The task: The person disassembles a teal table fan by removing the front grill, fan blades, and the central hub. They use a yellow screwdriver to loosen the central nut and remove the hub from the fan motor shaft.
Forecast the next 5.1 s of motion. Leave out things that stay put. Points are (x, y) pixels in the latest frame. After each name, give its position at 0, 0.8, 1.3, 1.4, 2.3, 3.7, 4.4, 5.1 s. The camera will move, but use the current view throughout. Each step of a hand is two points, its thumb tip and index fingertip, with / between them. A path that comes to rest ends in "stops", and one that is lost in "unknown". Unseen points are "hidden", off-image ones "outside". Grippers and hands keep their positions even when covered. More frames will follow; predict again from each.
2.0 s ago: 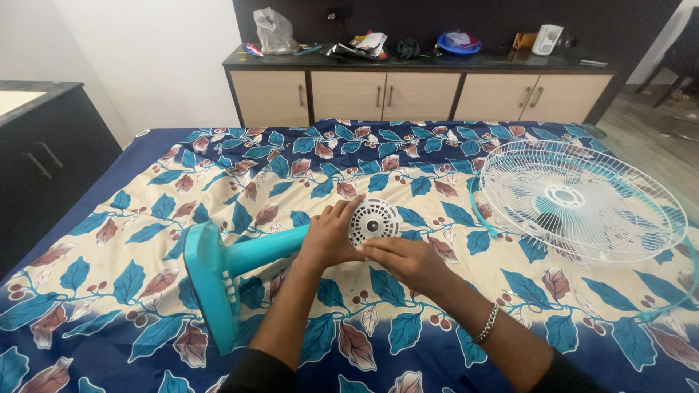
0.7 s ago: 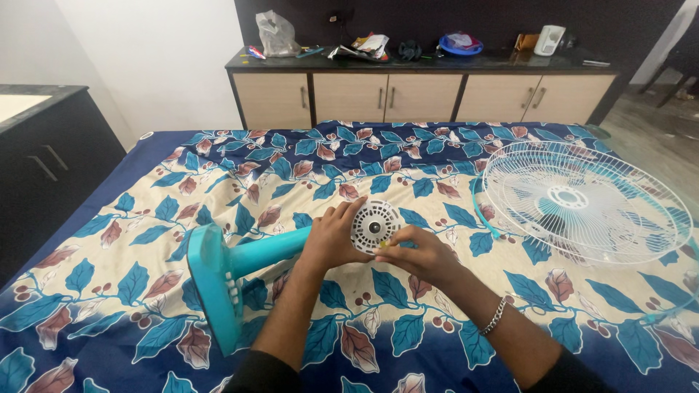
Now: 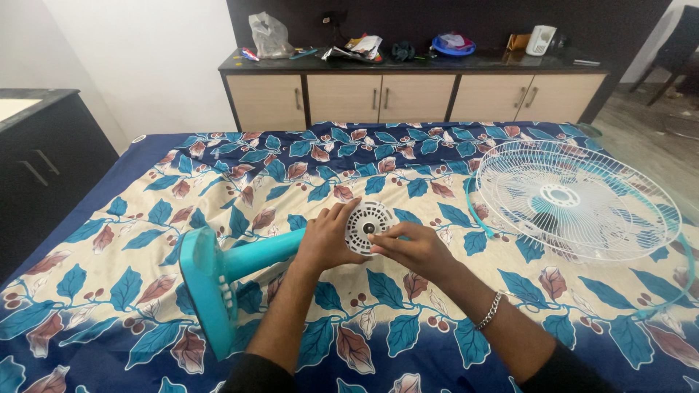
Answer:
right hand: (376, 255)/(369, 240) (375, 260)/(372, 244) (376, 256)/(372, 241) (376, 255)/(370, 238) (376, 260)/(371, 242) (392, 251)/(383, 247) (370, 252)/(380, 263) (372, 249)/(372, 262)

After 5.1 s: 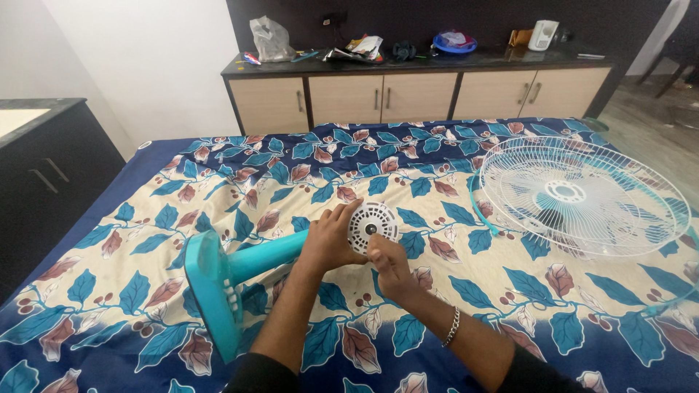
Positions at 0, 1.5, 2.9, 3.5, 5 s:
right hand: (376, 250)/(376, 262) (375, 253)/(363, 240) (386, 255)/(370, 248) (387, 254)/(375, 244) (377, 257)/(368, 240)

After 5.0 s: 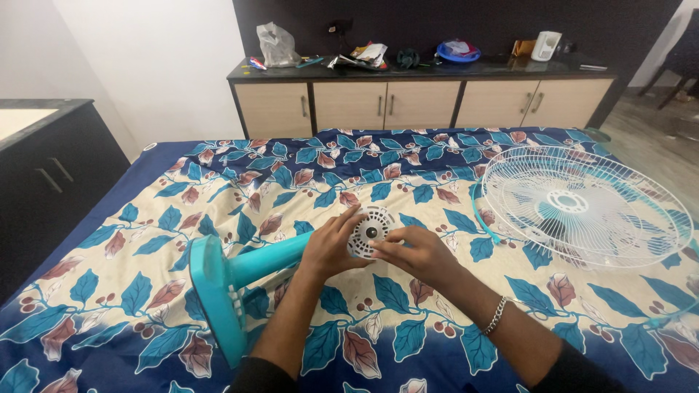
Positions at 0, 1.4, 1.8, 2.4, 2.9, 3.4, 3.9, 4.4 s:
left hand: (368, 263)/(362, 216) (371, 267)/(356, 223) (369, 266)/(355, 209) stops
right hand: (378, 262)/(370, 246) (387, 264)/(383, 243) (385, 266)/(375, 249) (382, 253)/(369, 238) (376, 260)/(368, 246) (376, 260)/(372, 245) (388, 261)/(368, 260) (376, 256)/(367, 239)

